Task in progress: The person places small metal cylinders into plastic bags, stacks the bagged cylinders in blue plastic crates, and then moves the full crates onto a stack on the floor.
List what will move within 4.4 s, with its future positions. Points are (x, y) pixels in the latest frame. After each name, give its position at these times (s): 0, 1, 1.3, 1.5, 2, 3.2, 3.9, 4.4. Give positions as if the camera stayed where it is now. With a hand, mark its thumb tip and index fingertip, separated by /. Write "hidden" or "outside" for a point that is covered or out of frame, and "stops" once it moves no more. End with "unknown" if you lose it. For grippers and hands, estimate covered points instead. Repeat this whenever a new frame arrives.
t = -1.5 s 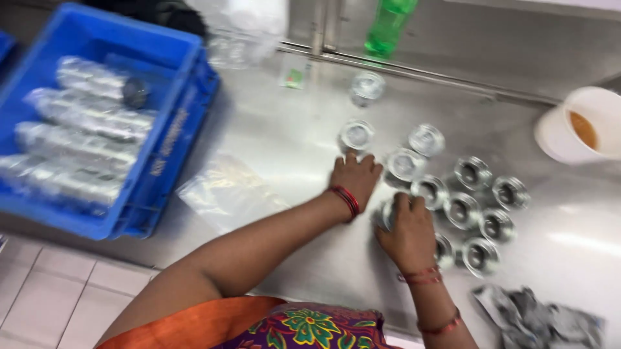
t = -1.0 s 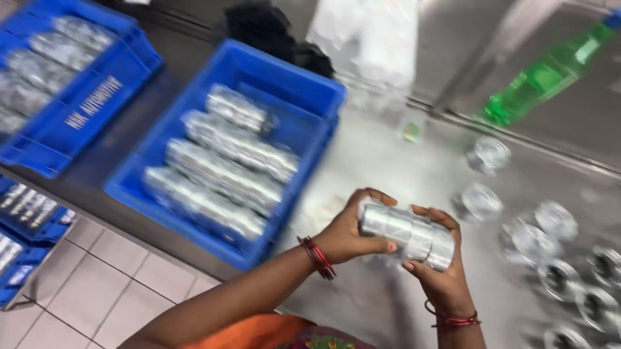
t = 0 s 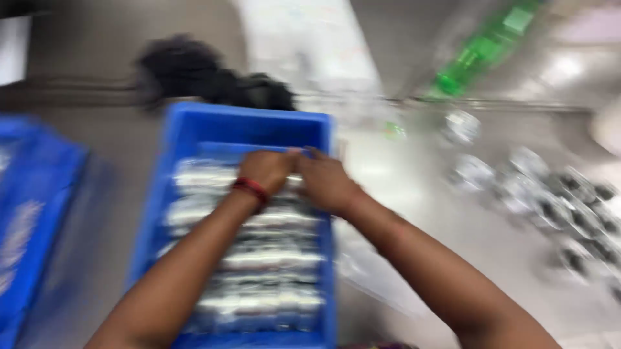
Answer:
stack of bagged metal cylinders: (289, 182) (314, 206) stops
bagged metal cylinder: (517, 192) (555, 219) outside stops
metal cylinder: outside outside (514, 247) (470, 294) (509, 302) (503, 246) stops
metal cylinder: outside outside outside outside outside (516, 273) (482, 293) (481, 262)
clear plastic bag: (374, 267) (352, 270) (359, 268) (375, 267) (449, 289) (503, 246) stops
clear plastic bag: (311, 265) (311, 265) (311, 265) (311, 265) (311, 265) (356, 258) (428, 280) (442, 248)
left hand: (296, 153)/(290, 167) (377, 294)/(371, 289) (377, 280)/(373, 277) (383, 281)/(379, 276) (422, 266)/(423, 263) (394, 270)/(389, 268) (418, 277)/(417, 271) (434, 262)/(428, 221)
right hand: (300, 189)/(298, 161) (454, 210)/(461, 161) (480, 264)/(480, 228) (431, 297)/(423, 253) (387, 290)/(392, 242) (481, 288)/(493, 253) (406, 271)/(416, 260) (432, 268)/(426, 243)

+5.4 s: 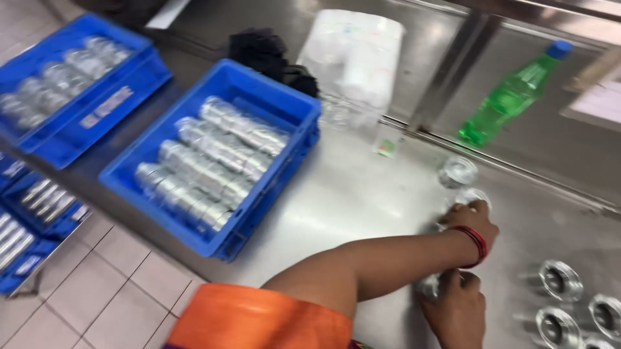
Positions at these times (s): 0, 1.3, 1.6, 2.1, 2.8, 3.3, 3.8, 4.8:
stack of bagged metal cylinders: hidden (277, 114) (279, 115) (272, 114) (275, 113) (274, 116) (278, 122) (254, 101)
folded bundle of plastic bags: hidden hidden hidden hidden hidden hidden (392, 98) (362, 200)
large pack of plastic bags: (351, 60) (351, 60) (351, 60) (351, 60) (349, 45) (368, 60) (365, 70) (367, 58)
left hand: (472, 242)/(473, 225) (261, 125)/(275, 97) (267, 113)/(268, 106) (260, 104)/(269, 102) (260, 102)/(270, 100) (261, 106)/(270, 105) (268, 111)/(274, 111) (346, 200)/(343, 204)
right hand: (419, 298)/(446, 268) (298, 118)/(308, 111) (288, 126)/(313, 131) (358, 120)/(359, 118) (375, 115)/(379, 105) (380, 89)/(394, 89) (372, 88)/(399, 86) (354, 222)/(381, 194)

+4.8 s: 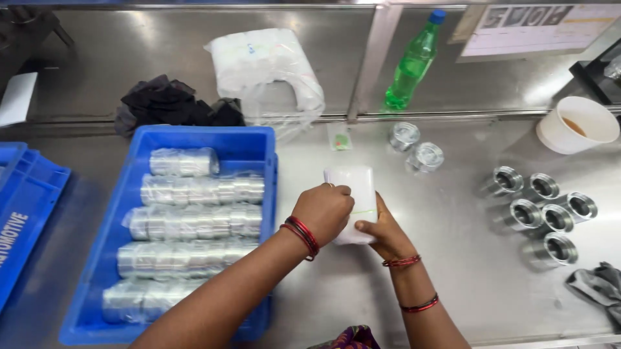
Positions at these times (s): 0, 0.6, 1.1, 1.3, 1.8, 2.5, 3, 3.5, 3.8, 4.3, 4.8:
folded bundle of plastic bags: (351, 202) (430, 195) (447, 167) (496, 149) (457, 179) (379, 212) (359, 224) (363, 224) (365, 224) (354, 231) (349, 232)
green rubber band: (363, 212) hidden hidden hidden (322, 150) stops
left hand: (342, 208)/(340, 213) (415, 217)/(418, 207) (423, 231)/(417, 225) (375, 183)/(371, 183) (314, 120)/(316, 116) (342, 211)/(366, 205) (362, 226)/(341, 215) (367, 228)/(340, 216) (369, 227)/(338, 218) (354, 235)/(328, 223) (348, 235)/(325, 223)
right hand: (357, 223)/(357, 189) (417, 200)/(395, 193) (442, 164)/(420, 160) (489, 153)/(468, 143) (457, 180)/(441, 176) (380, 213)/(374, 206) (365, 249)/(364, 206) (370, 239)/(366, 208) (377, 232)/(366, 209) (388, 229)/(370, 217) (382, 224)/(373, 210)

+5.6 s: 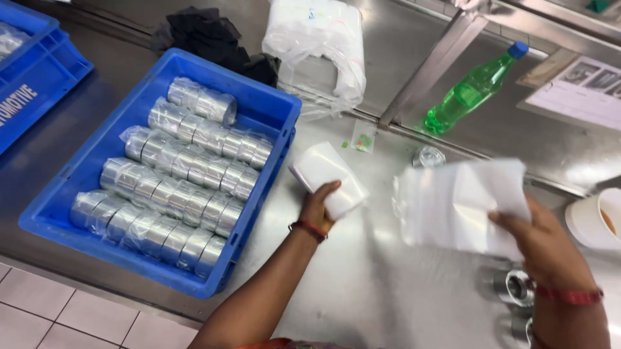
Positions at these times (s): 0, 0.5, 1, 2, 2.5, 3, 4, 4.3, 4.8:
metal cylinder: (523, 307) (523, 307) (523, 307) (523, 307) (523, 307) (496, 309) (485, 276) (470, 266) (497, 245)
folded bundle of plastic bags: (328, 179) (331, 60) (324, 47) (346, 91) stops
flat stack of clear plastic bags: (464, 207) (465, 227) (459, 206) (450, 257) (432, 260) (446, 253) stops
large pack of plastic bags: (315, 47) (315, 47) (333, 17) (340, 78) stops
left hand: (339, 183)/(341, 172) (340, 67)/(311, 77) (331, 61)/(312, 58) (360, 234)/(393, 229) (342, 280)/(378, 261) (424, 292)/(420, 289) (456, 266)/(455, 263) (420, 271)/(422, 257) (405, 288)/(406, 288)
right hand: (493, 217)/(485, 198) (477, 247)/(478, 236) (473, 239)/(474, 234) (448, 271)/(441, 257) (498, 331)/(476, 300) (477, 312)/(517, 307) (436, 273)/(444, 264) (438, 282)/(440, 264) (452, 283)/(460, 256)

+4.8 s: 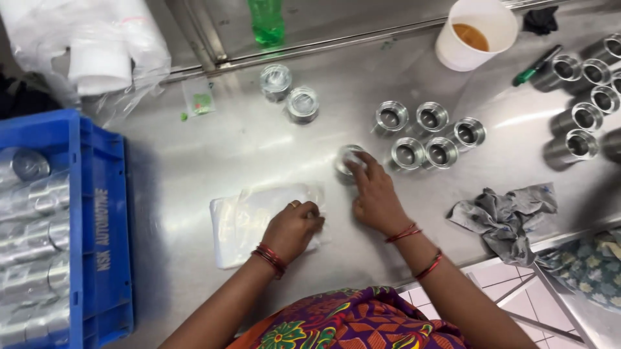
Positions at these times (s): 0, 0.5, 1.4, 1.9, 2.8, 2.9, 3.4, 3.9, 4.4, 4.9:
metal cylinder: (351, 161) (301, 147) stops
metal cylinder: (407, 154) (364, 211) (355, 184) (331, 164) stops
metal cylinder: (391, 117) (391, 117) (391, 117) (384, 115) (352, 205) (350, 208) (362, 205) (367, 166) stops
metal cylinder: (441, 153) (441, 153) (441, 153) (441, 153) (441, 153) (441, 153) (441, 153) (415, 171) (386, 216) (351, 209)
left hand: (318, 226)/(319, 225) (322, 216)/(320, 212) (346, 193)/(340, 182) (322, 230)/(319, 223) (345, 199)/(346, 191) (339, 207)/(337, 201) (337, 214)/(335, 194) (320, 222)/(318, 221) (352, 215)/(350, 214) (338, 216)/(335, 201)
right hand: (369, 191)/(364, 162) (361, 230)/(361, 194) (349, 203)/(350, 183) (359, 144)/(357, 110) (341, 203)/(337, 187) (342, 207)/(350, 192) (351, 206)/(354, 190) (399, 185)/(420, 157) (368, 214)/(369, 206) (348, 208)/(358, 203)

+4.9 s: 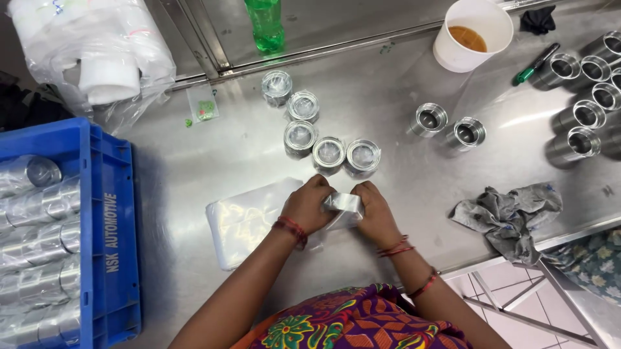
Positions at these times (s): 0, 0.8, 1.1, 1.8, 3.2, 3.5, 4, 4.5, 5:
metal cylinder: (300, 137) (300, 137) (300, 137) (300, 137) (300, 137) (300, 137) (300, 137) (274, 157) hidden
metal cylinder: (344, 204) (333, 99) stops
metal cylinder: (430, 118) (409, 121) (381, 186) (349, 214) (355, 161) (355, 161) (355, 161) (348, 170) hidden
metal cylinder: (468, 133) (468, 133) (468, 133) (468, 133) (345, 208) (315, 252) (334, 240) (320, 200) (324, 173)
left hand: (337, 212)/(334, 197) (322, 227)/(318, 221) (323, 218)/(321, 213) (344, 226)/(341, 206) (336, 202)/(339, 194) (344, 196)/(346, 189) (351, 213)/(346, 197) (289, 165)/(282, 123) (334, 160)/(330, 123)
right hand: (346, 204)/(357, 199) (400, 137)/(402, 97) (379, 204)/(383, 164) (340, 212)/(351, 199) (356, 206)/(363, 185) (335, 239)/(333, 182) (365, 225)/(356, 198) (361, 186)/(357, 167) (336, 174)/(350, 139)

